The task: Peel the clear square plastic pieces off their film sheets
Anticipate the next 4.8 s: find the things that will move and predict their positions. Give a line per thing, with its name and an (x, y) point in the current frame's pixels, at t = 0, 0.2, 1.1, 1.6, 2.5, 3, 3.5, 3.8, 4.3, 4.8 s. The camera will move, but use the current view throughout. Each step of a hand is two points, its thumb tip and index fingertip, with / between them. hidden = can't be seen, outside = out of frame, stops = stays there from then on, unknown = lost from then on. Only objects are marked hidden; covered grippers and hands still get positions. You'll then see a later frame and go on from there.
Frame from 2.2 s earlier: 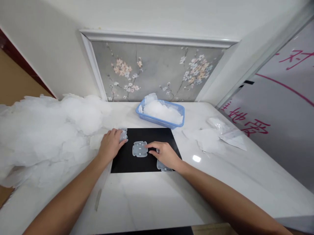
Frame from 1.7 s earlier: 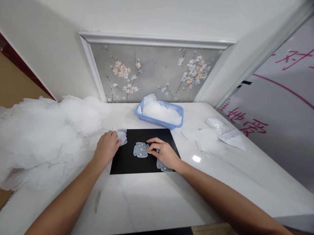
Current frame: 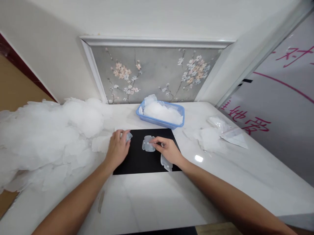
bunch of clear plastic pieces: (166, 163) (168, 162) (175, 158) (174, 159) (172, 161) (178, 155) (178, 155) (175, 156) (163, 161) (160, 161)
clear square plastic piece: (149, 144) (148, 143) (152, 143) (151, 145) (153, 145) (156, 143) (157, 143) (164, 148) hidden hidden
clear square plastic piece: hidden (126, 136) (135, 143) (136, 144) (137, 145) (138, 145) (140, 147) (139, 147) (150, 153) hidden
left hand: (130, 140)/(131, 131) (124, 138)/(125, 128) (132, 149)/(135, 133) (133, 152)/(138, 136) (132, 153)/(140, 135) (138, 149)/(142, 141) (135, 138)/(141, 138) (133, 135)/(140, 138) (140, 145)/(137, 132) (132, 140)/(132, 140)
right hand: (153, 144)/(149, 143) (156, 145)/(150, 138) (157, 142)/(155, 137) (158, 144)/(154, 139) (157, 145)/(154, 142) (160, 136)/(158, 138) (160, 138)/(158, 139) (159, 137)/(159, 142) (154, 145)/(160, 145) (148, 149)/(148, 146)

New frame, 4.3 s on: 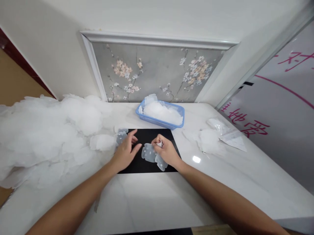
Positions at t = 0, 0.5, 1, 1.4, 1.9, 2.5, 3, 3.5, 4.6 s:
bunch of clear plastic pieces: (161, 161) (159, 161) (160, 157) (173, 153) (175, 157) (172, 160) (171, 161) (175, 155) (171, 158)
clear square plastic piece: hidden (131, 139) (140, 149) (156, 147) (153, 146) (153, 147) (153, 148) (155, 144) hidden
left hand: (139, 144)/(137, 131) (131, 139)/(132, 140) (139, 146)/(138, 141) (136, 138)/(133, 138) (132, 152)/(139, 133) (135, 152)/(139, 132) (137, 152)/(142, 137) (138, 139)/(137, 140) (141, 146)/(138, 136)
right hand: (154, 145)/(159, 145) (147, 149)/(148, 146) (152, 144)/(156, 145) (160, 144)/(160, 139) (166, 150)/(155, 142) (165, 152)/(154, 140) (160, 150)/(154, 145) (162, 142)/(157, 138) (157, 140)/(156, 148)

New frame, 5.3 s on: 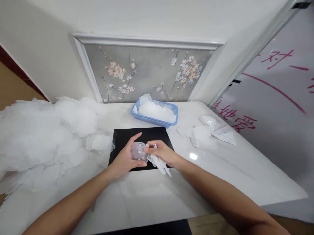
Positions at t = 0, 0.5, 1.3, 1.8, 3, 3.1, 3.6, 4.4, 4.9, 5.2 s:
bunch of clear plastic pieces: (160, 163) (158, 162) (157, 161) (170, 141) hidden hidden hidden hidden hidden hidden
small stack of clear plastic pieces: (99, 142) (99, 142) (99, 142) (99, 142) (127, 147) (127, 148) (125, 145) (123, 137) stops
left hand: (148, 163)/(141, 134) (145, 156)/(139, 135) (144, 153)/(139, 133) (127, 145)/(132, 132) (128, 141)/(130, 133) (128, 142)/(130, 133) (125, 139)/(125, 139) (133, 143)/(134, 136) (129, 151)/(134, 135) (128, 152)/(135, 135)
right hand: (143, 149)/(148, 153) (145, 146)/(149, 150) (145, 146)/(150, 150) (172, 141)/(177, 144) (139, 131)/(139, 125) (135, 147)/(134, 136) (149, 145)/(151, 134) (155, 138)/(151, 133) (153, 140)/(153, 140) (154, 139)/(151, 134)

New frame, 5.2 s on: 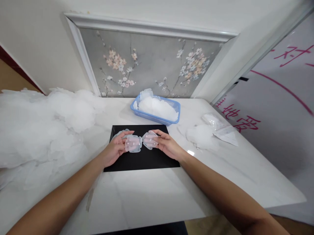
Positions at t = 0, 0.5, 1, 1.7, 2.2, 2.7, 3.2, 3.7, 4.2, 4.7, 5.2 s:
small stack of clear plastic pieces: (119, 135) (119, 135) (119, 135) (119, 135) (119, 135) (125, 139) (122, 134) (122, 134) (124, 140) (123, 134) (123, 134)
clear square plastic piece: (150, 140) (150, 139) (151, 139) (151, 136) (151, 137) (153, 138) (152, 145) (156, 145) (160, 142) (160, 141) (164, 147)
clear square plastic piece: hidden hidden hidden hidden hidden hidden (132, 152) (141, 144) (146, 144) (145, 143) (152, 138)
left hand: (125, 151)/(133, 133) (124, 152)/(134, 132) (127, 152)/(137, 138) (133, 139)/(136, 141) (136, 146)/(140, 144) (128, 142)/(130, 140) (134, 140)/(132, 141) (132, 141)/(135, 136) (126, 142)/(126, 137) (124, 132)/(122, 138) (123, 129)/(132, 134)
right hand: (154, 138)/(151, 132) (159, 144)/(152, 130) (161, 147)/(152, 130) (157, 131)/(150, 131) (161, 126)/(149, 132) (152, 138)/(153, 137) (142, 149)/(139, 141) (146, 143)/(145, 141) (154, 145)/(147, 135) (150, 143)/(153, 144) (156, 137)/(154, 134)

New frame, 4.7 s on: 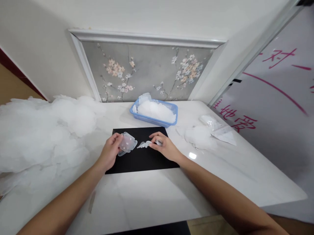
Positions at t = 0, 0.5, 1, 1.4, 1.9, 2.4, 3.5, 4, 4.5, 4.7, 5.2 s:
small stack of clear plastic pieces: (120, 150) (120, 150) (120, 150) (124, 144) hidden hidden hidden hidden hidden hidden hidden
clear square plastic piece: (159, 142) (163, 148) (164, 149) (164, 150) (166, 149) (161, 148) (165, 154) (152, 151) (148, 155) (146, 155) (152, 154)
clear square plastic piece: (144, 144) (151, 139) hidden hidden hidden hidden hidden hidden hidden hidden hidden
clear square plastic piece: (128, 142) (132, 146) (135, 147) (149, 144) (150, 143) hidden hidden hidden hidden hidden hidden
clear square plastic piece: hidden hidden hidden hidden (130, 149) (136, 151) (148, 147) hidden hidden hidden hidden
left hand: (124, 134)/(123, 141) (123, 132)/(132, 136) (123, 132)/(135, 136) (127, 144)/(127, 140) (129, 136)/(127, 143) (124, 133)/(136, 140) (134, 156)/(134, 140) (131, 140)/(130, 141) (125, 134)/(131, 138) (126, 134)/(133, 139) (129, 134)/(136, 139)
right hand: (149, 144)/(153, 145) (155, 138)/(153, 135) (142, 153)/(140, 151) (153, 140)/(152, 136) (155, 140)/(152, 136) (150, 145)/(153, 142) (151, 142)/(149, 138) (148, 151)/(146, 146) (141, 162)/(137, 148) (139, 164)/(136, 148) (137, 159)/(136, 153)

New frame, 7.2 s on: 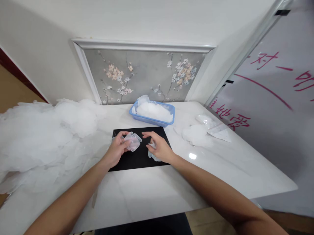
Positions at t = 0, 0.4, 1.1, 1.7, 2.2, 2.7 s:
clear square plastic piece: (154, 152) (149, 152) (147, 151) (162, 155) (164, 155) (160, 154)
clear square plastic piece: (132, 142) (135, 142) (135, 143) (145, 148) (146, 147) (148, 151)
clear square plastic piece: hidden (115, 139) (115, 139) (118, 141) (116, 144) (130, 143)
left hand: (133, 138)/(130, 135) (125, 130)/(133, 134) (122, 129)/(133, 134) (121, 144)/(123, 137) (116, 142)/(119, 137) (127, 137)/(123, 139)
right hand: (149, 146)/(142, 134) (145, 150)/(139, 136) (142, 153)/(139, 135) (148, 146)/(146, 143) (150, 146)/(147, 141) (150, 144)/(158, 147)

